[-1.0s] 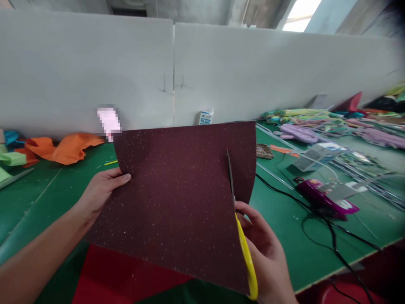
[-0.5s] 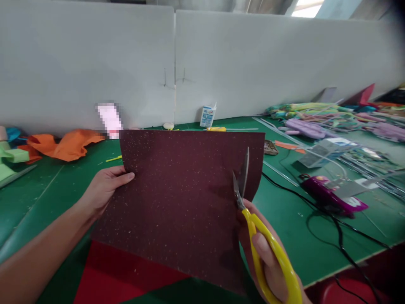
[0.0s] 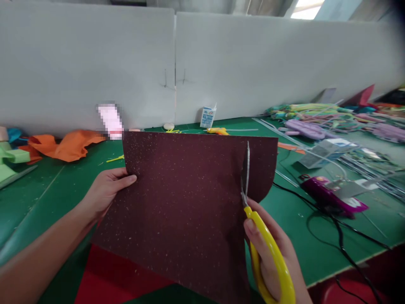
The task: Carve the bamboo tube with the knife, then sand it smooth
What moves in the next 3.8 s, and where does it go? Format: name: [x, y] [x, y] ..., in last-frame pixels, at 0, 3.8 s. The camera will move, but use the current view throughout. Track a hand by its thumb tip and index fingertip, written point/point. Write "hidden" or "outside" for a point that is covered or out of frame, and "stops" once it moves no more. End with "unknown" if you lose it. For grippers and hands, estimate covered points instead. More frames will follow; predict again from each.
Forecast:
large maroon sandpaper sheet: [182, 209] [257, 162]
scissors with red and yellow handles: [247, 209] [351, 231]
left hand: [139, 177]/[140, 174] [226, 150]/[222, 148]
right hand: [243, 217]/[244, 198] [345, 247]/[334, 237]

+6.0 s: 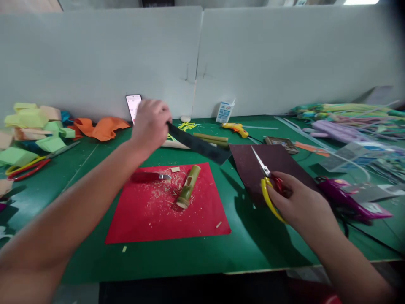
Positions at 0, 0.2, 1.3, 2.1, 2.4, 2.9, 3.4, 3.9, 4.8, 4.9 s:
sandpaper strip with blue backing: [193, 143] [105, 157] [160, 216] [158, 214] [155, 223] [152, 231] [157, 186] [157, 186] [128, 152] [142, 152]
short green bamboo tube with carved slot: [189, 186] [189, 186] [186, 178] [187, 181] [187, 181] [188, 182] [188, 183] [188, 183] [187, 177] [187, 173]
left hand: [170, 121]/[174, 125] [123, 113]/[127, 117] [149, 181]/[158, 171] [165, 187]/[151, 187] [164, 201]/[156, 188] [160, 201]/[154, 182] [155, 203]/[157, 182] [148, 194]/[157, 184] [135, 154]/[131, 147] [141, 154]/[139, 146]

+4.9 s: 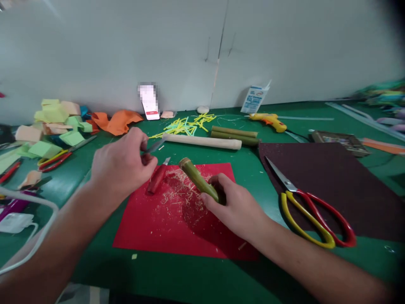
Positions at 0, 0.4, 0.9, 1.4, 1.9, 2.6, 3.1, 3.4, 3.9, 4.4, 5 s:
sandpaper strip with blue backing: [148, 152] [169, 164] [183, 153] [177, 174] [179, 188] [180, 178] [183, 193] [181, 191] [181, 193] [175, 183] [177, 199]
short green bamboo tube with carved slot: [201, 182] [205, 175] [208, 177] [206, 183] [211, 180] [208, 186] [208, 188] [206, 189] stops
left hand: [147, 155]/[144, 144] [172, 168]/[165, 160] [195, 165]/[201, 142] [195, 183]/[197, 159] [197, 193]/[202, 167] [196, 190]/[201, 169] [196, 192]/[206, 175] [193, 190]/[204, 176] [193, 191]/[204, 176] [191, 186]/[201, 173] [193, 190]/[205, 178]
right hand: [204, 194]/[209, 190] [205, 182]/[206, 180] [209, 176]/[205, 172] [212, 175]/[203, 186] [216, 174]/[208, 189] [214, 179]/[206, 194] [213, 180]/[206, 193] [213, 182]/[202, 191] [219, 178]/[197, 183] [212, 180]/[203, 195] [210, 183]/[203, 198]

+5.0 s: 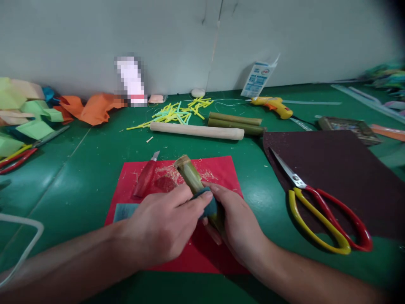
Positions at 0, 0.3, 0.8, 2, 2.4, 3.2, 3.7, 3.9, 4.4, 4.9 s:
sandpaper strip with blue backing: [168, 208] [164, 195] [167, 201] [170, 192] [164, 179] [160, 177] [167, 191] [166, 188] [166, 190] [162, 182]
left hand: [187, 195]/[202, 178] [184, 187]/[198, 171] [185, 192]/[199, 174] [187, 194]/[196, 168] [190, 195]/[196, 169] [183, 183]/[191, 162] [189, 189]/[194, 166] [189, 190]/[194, 166] [183, 183]/[196, 165] [182, 185]/[196, 166]
right hand: [209, 183]/[200, 203] [208, 183]/[202, 206] [208, 184]/[201, 205] [207, 185]/[199, 201] [207, 185]/[200, 201] [205, 186]/[195, 177] [205, 185]/[197, 177] [206, 184]/[198, 176] [205, 183]/[199, 174] [206, 184]/[200, 171]

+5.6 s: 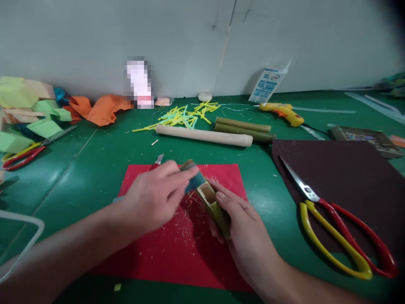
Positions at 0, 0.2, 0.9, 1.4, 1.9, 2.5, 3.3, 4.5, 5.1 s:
sandpaper strip with blue backing: [166, 187] [170, 197] [171, 201] [176, 192] [183, 200] [182, 205] [177, 195] [175, 193] [139, 206]
left hand: [186, 190]/[201, 173] [187, 191]/[201, 174] [187, 192]/[201, 173] [189, 200]/[196, 174] [197, 205]/[201, 181] [195, 203]/[201, 177] [194, 199]/[199, 176] [195, 201]/[201, 177] [181, 163]/[190, 185]
right hand: [214, 190]/[204, 179] [215, 191]/[203, 180] [216, 192]/[204, 180] [209, 208]/[203, 196] [210, 205]/[216, 205] [209, 205]/[215, 204] [209, 205]/[214, 204] [208, 205]/[212, 203] [209, 206]/[215, 206]

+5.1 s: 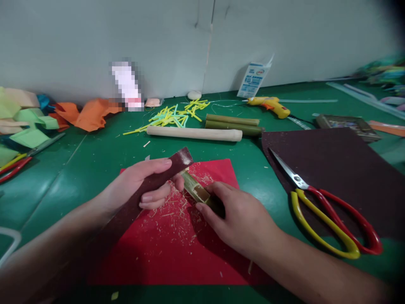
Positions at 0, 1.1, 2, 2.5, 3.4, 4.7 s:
sandpaper strip with blue backing: [130, 209] [167, 192] [176, 206] [172, 195] [175, 201] [168, 190]
left hand: [172, 163]/[182, 184] [187, 196]/[191, 175] [189, 198]/[193, 178] [189, 196]/[192, 178] [188, 198]/[191, 177] [187, 196]/[192, 175]

